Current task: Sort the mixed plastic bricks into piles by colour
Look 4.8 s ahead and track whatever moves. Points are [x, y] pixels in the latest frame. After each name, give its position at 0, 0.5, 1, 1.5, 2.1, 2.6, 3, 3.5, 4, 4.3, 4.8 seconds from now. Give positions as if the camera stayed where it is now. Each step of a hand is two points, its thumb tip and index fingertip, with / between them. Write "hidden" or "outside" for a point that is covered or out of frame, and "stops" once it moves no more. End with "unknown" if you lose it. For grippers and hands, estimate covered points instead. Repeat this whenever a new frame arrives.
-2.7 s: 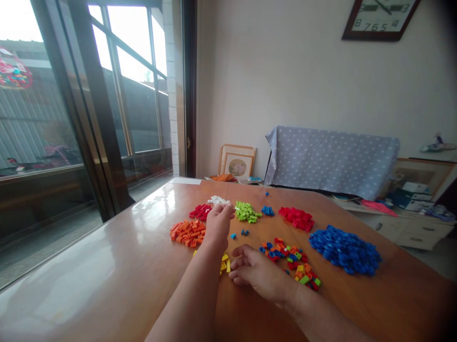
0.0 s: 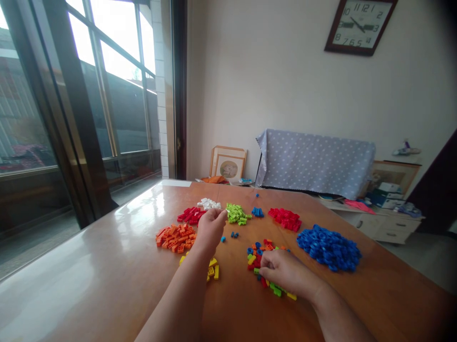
flat lime green brick: [258, 272] [245, 222] hidden hidden hidden hidden hidden hidden hidden hidden hidden
small yellow brick: hidden hidden hidden hidden [278, 248] [278, 248] [279, 258] [253, 263] [223, 270] stops
left hand: [229, 211]/[228, 217] [217, 205]/[217, 211] [218, 206]/[217, 211] [232, 213]/[231, 219] [252, 251]/[255, 255] [250, 257]/[255, 259] [255, 253]/[257, 255] [225, 211]/[224, 215] stops
right hand: [263, 271]/[266, 276] [246, 224]/[250, 228] unknown

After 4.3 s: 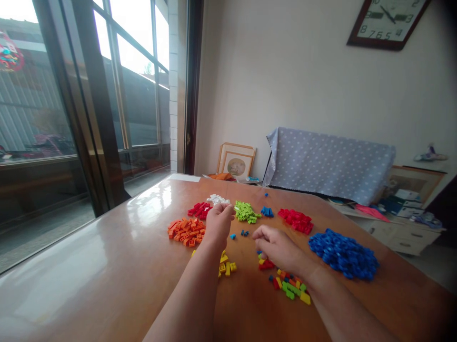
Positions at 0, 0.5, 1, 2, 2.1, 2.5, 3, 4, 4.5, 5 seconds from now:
small orange brick: hidden hidden hidden hidden [302, 273] [299, 272] [285, 243] hidden hidden hidden
orange brick: hidden hidden hidden hidden hidden hidden hidden [311, 272] [311, 272] [294, 270]
left hand: [236, 207]/[235, 210] [239, 207]/[237, 211] [238, 206]/[236, 210] [245, 209]/[243, 213] [249, 211]/[246, 216] [262, 221]/[257, 228] [288, 249]/[283, 251] [205, 219]/[204, 219] [236, 225]/[238, 223] [271, 247]/[272, 249]
right hand: [257, 242]/[254, 242] [265, 259]/[269, 259] [262, 258]/[264, 256] [291, 248]/[290, 251] [301, 262]/[300, 262] [301, 270]/[300, 270] [286, 245]/[283, 247] [313, 238]/[307, 239] [313, 266]/[313, 268] [297, 263]/[303, 269]

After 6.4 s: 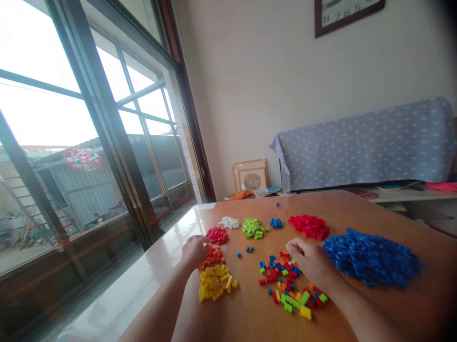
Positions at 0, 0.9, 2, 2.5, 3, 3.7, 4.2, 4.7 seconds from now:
small lime green brick: [298, 268] [298, 268] [298, 268] [298, 268] [304, 268] [272, 228] hidden hidden
left hand: [210, 246]/[211, 243] [219, 255]/[221, 252] [221, 251]/[224, 249] [228, 247]/[230, 244] [296, 270]/[303, 266] [275, 233]/[274, 232] [248, 223]/[247, 222] [275, 243]/[277, 242]
right hand: [287, 247]/[290, 255] [290, 245]/[292, 254] [290, 243]/[293, 253] [298, 240]/[298, 247] [307, 239]/[308, 247] [311, 230]/[310, 238] stops

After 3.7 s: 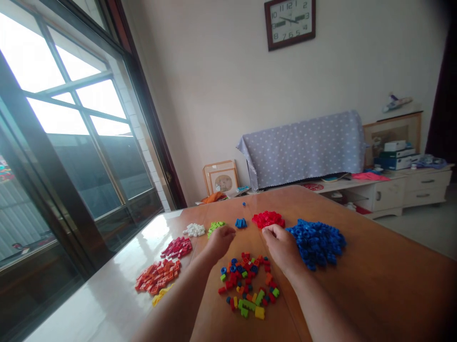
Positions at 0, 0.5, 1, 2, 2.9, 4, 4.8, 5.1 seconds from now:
small lime green brick: [244, 275] [244, 275] [244, 275] [235, 238] hidden hidden hidden hidden
left hand: [235, 237]/[235, 236] [211, 230]/[210, 229] [235, 247]/[237, 245] [238, 242]/[236, 239] [215, 227]/[212, 225] unknown
right hand: [265, 230]/[264, 238] [263, 228]/[263, 235] [262, 231]/[262, 238] [262, 230]/[262, 238] [262, 230]/[262, 238] [251, 254]/[250, 259] [240, 256]/[240, 259] [245, 254]/[245, 257]

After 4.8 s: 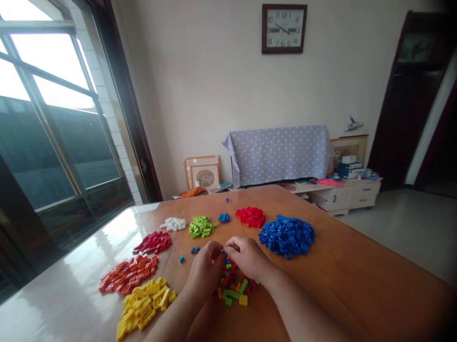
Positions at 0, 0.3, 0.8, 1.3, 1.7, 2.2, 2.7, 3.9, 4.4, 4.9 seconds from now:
small blue brick: [224, 251] [229, 249] [277, 225] hidden hidden hidden hidden hidden hidden hidden
small blue brick: hidden hidden hidden hidden hidden [223, 250] [233, 244] hidden hidden hidden
small blue brick: hidden hidden hidden hidden hidden hidden hidden [237, 262] [236, 261] [225, 255]
left hand: [223, 254]/[224, 254] [227, 251]/[225, 248] [212, 246]/[212, 245] [205, 250]/[209, 247] [211, 254]/[216, 248] [217, 255]/[221, 252] [225, 255]/[224, 243] [213, 260]/[217, 258] [213, 264]/[218, 262] [219, 263]/[224, 260]
right hand: [227, 249]/[226, 252] [232, 247]/[231, 249] [278, 226]/[278, 227] [276, 222]/[275, 222] [245, 236]/[243, 238] [228, 249]/[226, 252] [236, 238]/[239, 244] [253, 231]/[253, 236] [240, 265]/[236, 263] [226, 258]/[224, 259]

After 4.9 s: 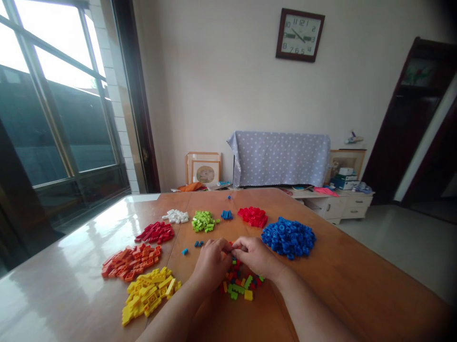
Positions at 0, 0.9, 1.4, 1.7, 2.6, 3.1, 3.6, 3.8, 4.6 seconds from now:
small blue brick: [233, 250] [292, 226] hidden hidden hidden hidden hidden hidden hidden
small blue brick: hidden hidden [242, 258] [243, 257] [282, 223] hidden hidden hidden hidden
left hand: [226, 257]/[231, 254] [222, 248]/[224, 249] [217, 253]/[222, 249] [219, 253]/[224, 252] [217, 253]/[222, 251] [222, 257]/[229, 259] [209, 240]/[214, 239] [211, 235]/[218, 241] [230, 241]/[231, 238]
right hand: [234, 253]/[231, 253] [290, 224]/[290, 222] [247, 255]/[243, 254] [248, 262]/[242, 259] [281, 222]/[280, 221] [239, 257]/[234, 258] [250, 244]/[245, 244] [250, 243]/[246, 242] [243, 246]/[240, 251]

